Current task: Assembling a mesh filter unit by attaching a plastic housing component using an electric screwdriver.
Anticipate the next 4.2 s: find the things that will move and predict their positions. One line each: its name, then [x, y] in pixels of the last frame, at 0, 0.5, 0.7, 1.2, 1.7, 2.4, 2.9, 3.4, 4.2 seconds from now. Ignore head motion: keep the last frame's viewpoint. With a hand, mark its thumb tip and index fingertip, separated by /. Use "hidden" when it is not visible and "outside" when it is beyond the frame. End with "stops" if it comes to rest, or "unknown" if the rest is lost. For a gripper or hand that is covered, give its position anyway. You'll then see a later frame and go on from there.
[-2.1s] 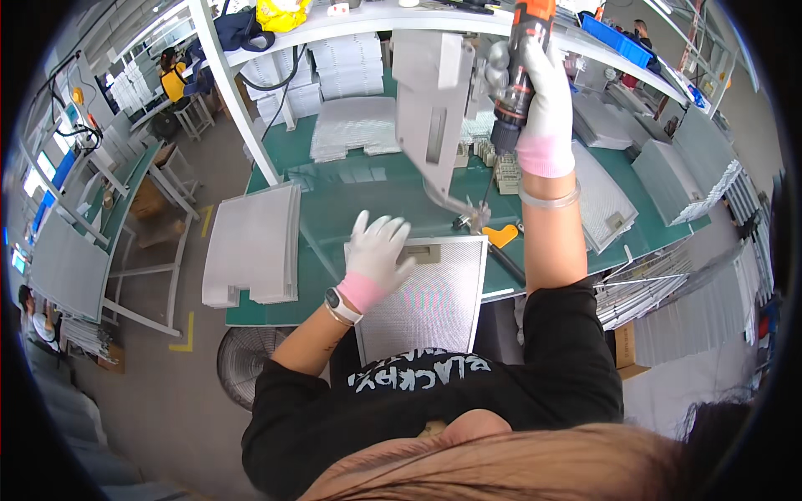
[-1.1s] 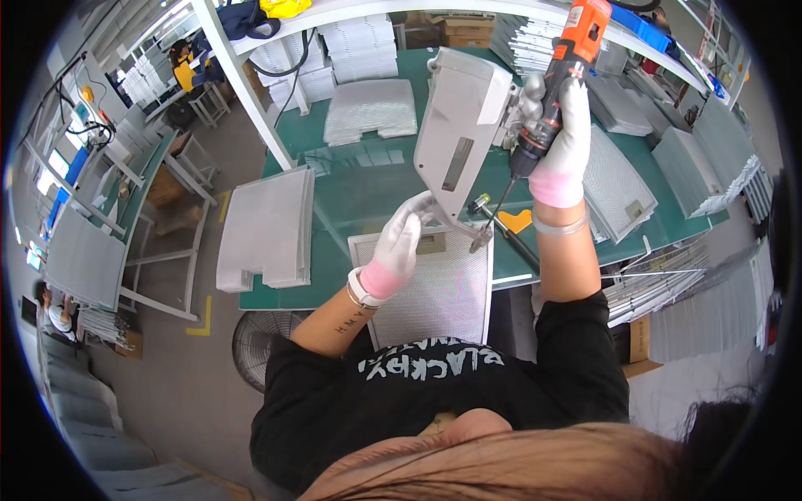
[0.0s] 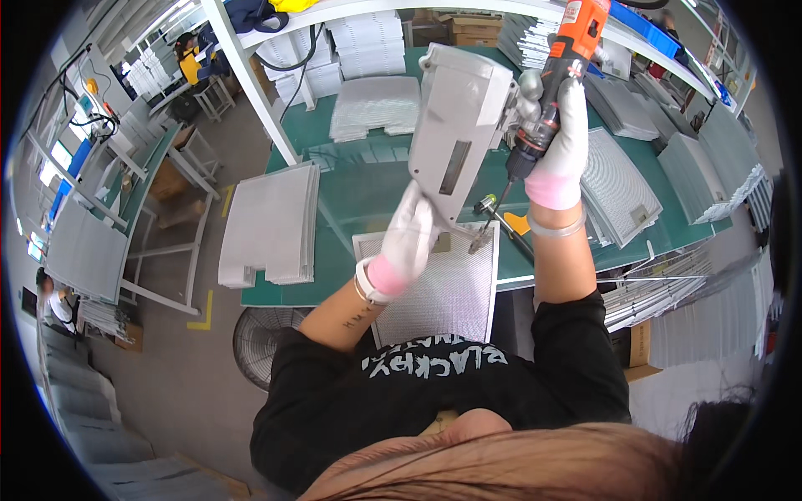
orange electric screwdriver with gray screw feeder: [524, 123] [515, 136] [529, 127] [525, 141] [526, 124] [524, 130] [522, 141] [524, 136] [541, 128]
left hand: [428, 198]/[446, 164] [432, 165]/[442, 137] [436, 188]/[444, 161] [469, 138]/[440, 70] [477, 106]/[450, 50] [461, 131]/[429, 74] [469, 110]/[437, 52] [471, 113]/[434, 54] [482, 134]/[449, 64]
right hand: [569, 83]/[547, 78] [557, 119]/[538, 99] [569, 90]/[550, 76] [545, 137]/[535, 100] [556, 113]/[538, 87] [553, 112]/[531, 79] [552, 124]/[534, 95] [559, 118]/[535, 95] [581, 103]/[556, 82]

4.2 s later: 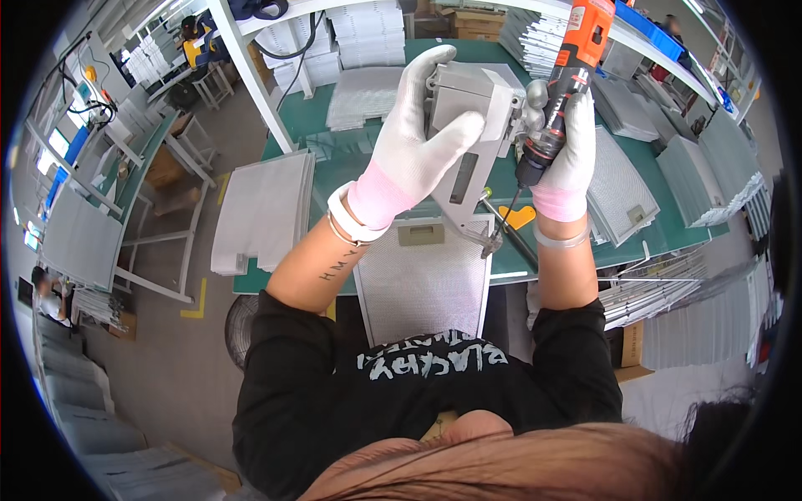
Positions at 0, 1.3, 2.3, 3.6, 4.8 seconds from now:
orange electric screwdriver with gray screw feeder: [536, 119] [534, 111] [511, 190] [518, 165] [510, 190]
left hand: [475, 124]/[444, 52] [487, 83]/[453, 15] [450, 227]/[427, 140] [429, 156]/[400, 85] [428, 211]/[424, 192]
right hand: [578, 96]/[553, 74] [567, 107]/[546, 81] [508, 206]/[507, 157] [519, 163]/[529, 126] [528, 186]/[535, 144]

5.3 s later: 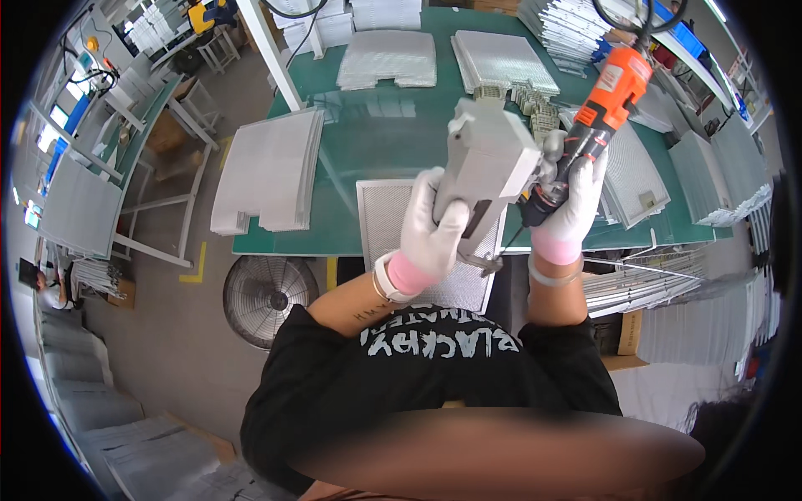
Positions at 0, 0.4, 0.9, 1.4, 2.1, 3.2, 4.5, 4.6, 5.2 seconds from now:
orange electric screwdriver with gray screw feeder: [554, 157] [545, 158] [564, 178] [560, 191] [553, 197] [542, 210] [539, 204] [538, 202] [532, 205]
left hand: [458, 194]/[455, 170] [449, 195]/[448, 176] [461, 249]/[473, 221] [472, 250]/[486, 219] [485, 252]/[495, 239] [472, 257]/[482, 249] [457, 244]/[464, 238] [451, 255]/[459, 248] [422, 292]/[402, 213]
right hand: [581, 167]/[572, 128] [568, 164]/[570, 126] [592, 176]/[557, 156] [584, 196]/[545, 203] [573, 207]/[532, 200] [561, 217]/[525, 175] [560, 213]/[525, 164] [561, 214]/[525, 164] [555, 217]/[520, 172]

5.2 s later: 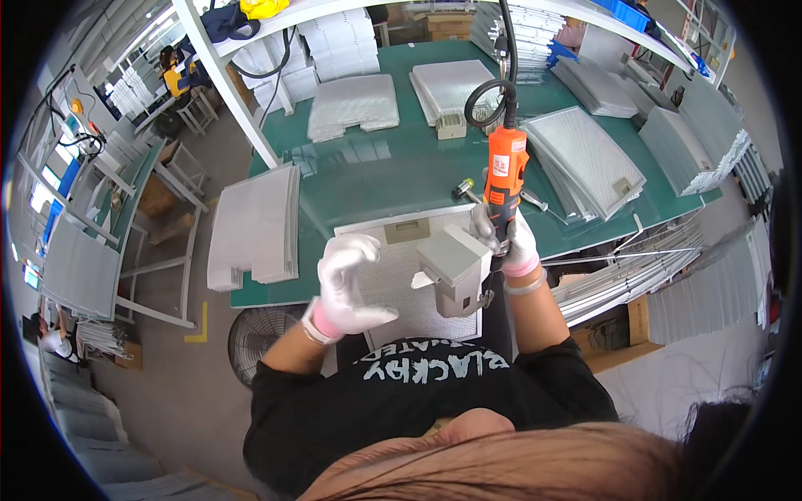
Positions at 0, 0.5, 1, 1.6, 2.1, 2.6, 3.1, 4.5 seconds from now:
orange electric screwdriver with gray screw feeder: [496, 219] [486, 212] [485, 195] [493, 214] stops
left hand: [402, 319]/[368, 248] [440, 262]/[417, 211] [472, 279]/[433, 227] [471, 268]/[475, 241] [483, 273]/[491, 254] [477, 276]/[498, 256] [483, 279]/[499, 259] [481, 265]/[490, 267]
right hand: [518, 225]/[480, 191] [490, 218]/[488, 164] [494, 204]/[493, 163] [517, 192]/[466, 170] [517, 194]/[470, 171] [523, 199]/[469, 178] [520, 201]/[465, 181] [524, 197]/[477, 225]

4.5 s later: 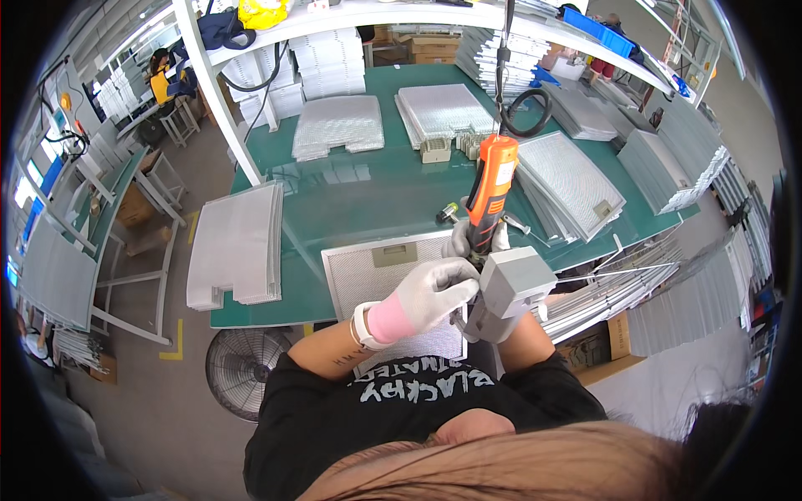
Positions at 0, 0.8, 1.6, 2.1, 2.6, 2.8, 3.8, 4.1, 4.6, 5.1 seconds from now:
orange electric screwdriver with gray screw feeder: [486, 235] [481, 227] [503, 293] [485, 306] [467, 234] [471, 234] [499, 238] [503, 244] [495, 245] [492, 240]
left hand: [470, 288]/[478, 289] [462, 258]/[473, 264] [548, 234]/[539, 228] [546, 242]/[576, 204] [469, 327]/[469, 256] [473, 334]/[463, 245] [512, 329]/[504, 254] [520, 330]/[512, 270] [517, 325]/[515, 290] [507, 318]/[517, 296]
right hand: [511, 220]/[464, 248] [456, 247]/[461, 219] [482, 214]/[454, 200] [496, 239]/[463, 220] [493, 231]/[450, 215] [490, 233]/[455, 220] [517, 307]/[516, 322] [517, 315]/[516, 316] [517, 310]/[511, 302] [513, 304]/[508, 305]

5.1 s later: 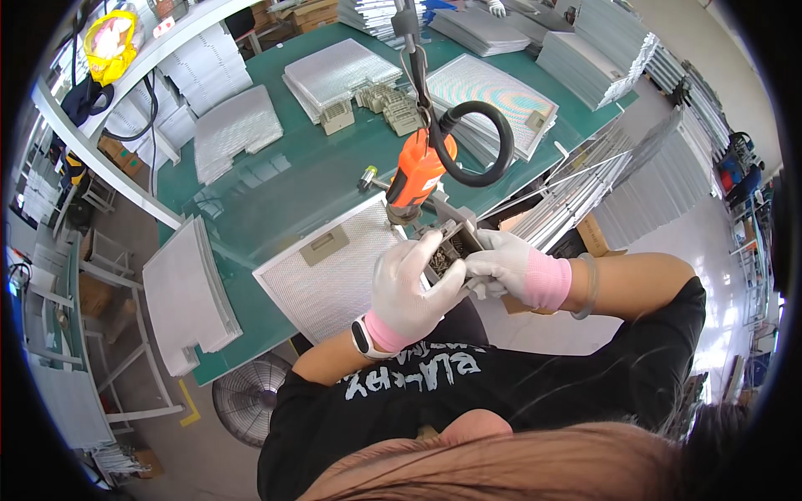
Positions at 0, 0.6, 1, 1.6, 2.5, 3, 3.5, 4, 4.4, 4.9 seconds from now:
orange electric screwdriver with gray screw feeder: [416, 203] [409, 202] [408, 198] [405, 200] [390, 188] [391, 191] [390, 190] [387, 190] [371, 181] [367, 181]
left hand: [462, 280]/[463, 259] [457, 285]/[453, 259] [454, 282]/[451, 256] [450, 277]/[412, 230] [436, 269]/[397, 222] [445, 273]/[404, 222] [442, 273]/[404, 222] [439, 272]/[403, 222] [416, 273]/[366, 224] [414, 274]/[362, 222]
right hand: [462, 265]/[458, 264] [455, 266]/[457, 267] [452, 266]/[456, 267] [449, 261]/[452, 263] [443, 237]/[449, 270] [441, 236]/[442, 263] [439, 232]/[436, 257] [442, 223]/[437, 259] [451, 227]/[424, 247] [470, 217]/[454, 188]

